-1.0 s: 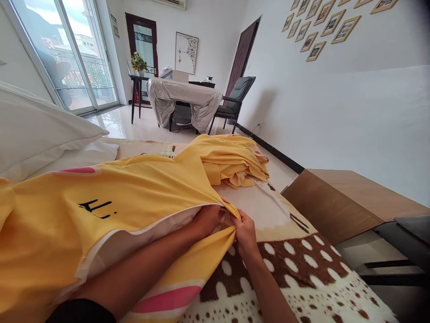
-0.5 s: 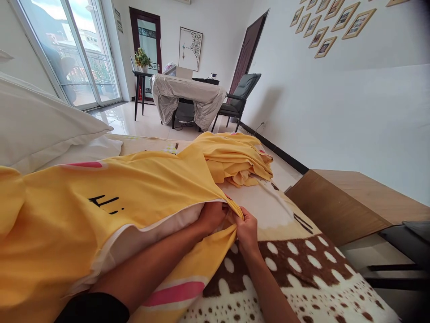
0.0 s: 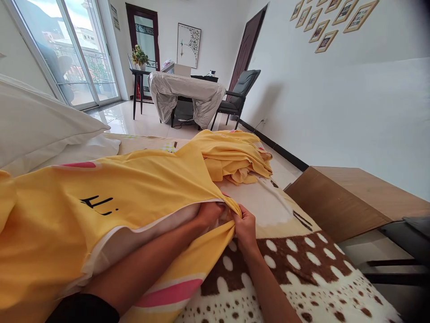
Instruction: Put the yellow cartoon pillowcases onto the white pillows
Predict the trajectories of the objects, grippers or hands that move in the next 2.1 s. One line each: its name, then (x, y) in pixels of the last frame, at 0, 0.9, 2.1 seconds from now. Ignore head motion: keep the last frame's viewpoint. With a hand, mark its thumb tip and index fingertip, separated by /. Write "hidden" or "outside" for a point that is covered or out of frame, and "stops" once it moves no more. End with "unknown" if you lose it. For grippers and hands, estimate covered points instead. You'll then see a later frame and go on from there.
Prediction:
left hand: (224, 207)/(231, 197) (230, 208)/(234, 203) (229, 208)/(229, 208)

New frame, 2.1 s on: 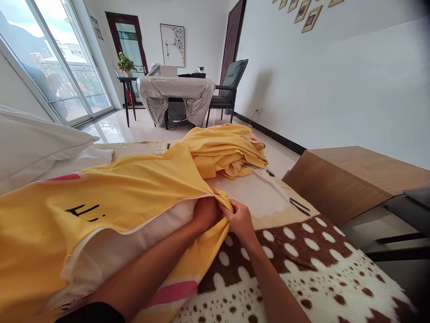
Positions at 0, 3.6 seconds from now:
yellow cartoon rabbit pillowcase: (118, 211) (95, 222)
white pillow: (121, 247) (105, 165)
left hand: (223, 204)/(223, 204) (17, 281)/(40, 270)
right hand: (220, 202)/(219, 207) (205, 205)/(210, 204)

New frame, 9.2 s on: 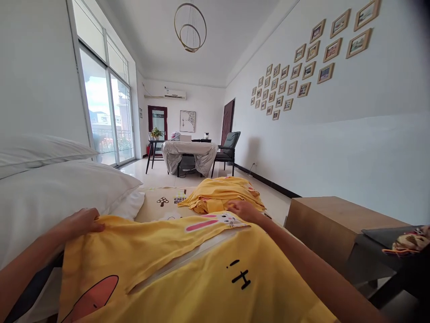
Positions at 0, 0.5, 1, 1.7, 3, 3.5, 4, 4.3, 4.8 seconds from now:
yellow cartoon rabbit pillowcase: (185, 269) (177, 253) (169, 238) (167, 237) (184, 228) (181, 228) (182, 226) (179, 225) (178, 229)
white pillow: (185, 257) (184, 262) (217, 239) (188, 257) (185, 238) (188, 241) (191, 243) (188, 245) (179, 246)
left hand: (101, 221)/(94, 226) (107, 202)/(103, 203) (221, 219)/(221, 214) (242, 258)/(241, 245) (214, 241)/(216, 245) unknown

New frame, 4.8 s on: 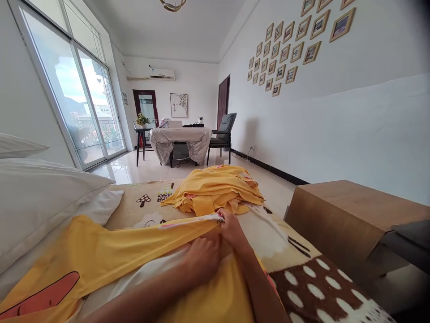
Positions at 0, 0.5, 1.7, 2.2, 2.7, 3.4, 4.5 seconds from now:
yellow cartoon rabbit pillowcase: (141, 251) (141, 260) (145, 255) stops
white pillow: (141, 276) (134, 295) hidden hidden hidden (132, 291) (135, 289)
left hand: (215, 255)/(217, 245) (225, 245)/(231, 237) unknown
right hand: (221, 223)/(214, 220) (228, 235)/(217, 224) (232, 225)/(222, 215) (225, 224)/(219, 219) (230, 226)/(218, 210) (230, 225)/(224, 222) (226, 222)/(219, 216)

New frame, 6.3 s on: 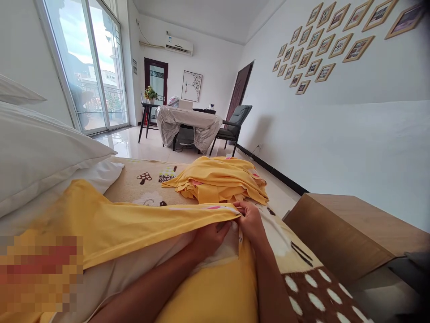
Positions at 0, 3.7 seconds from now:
left hand: (232, 222)/(235, 211) (226, 220)/(233, 225)

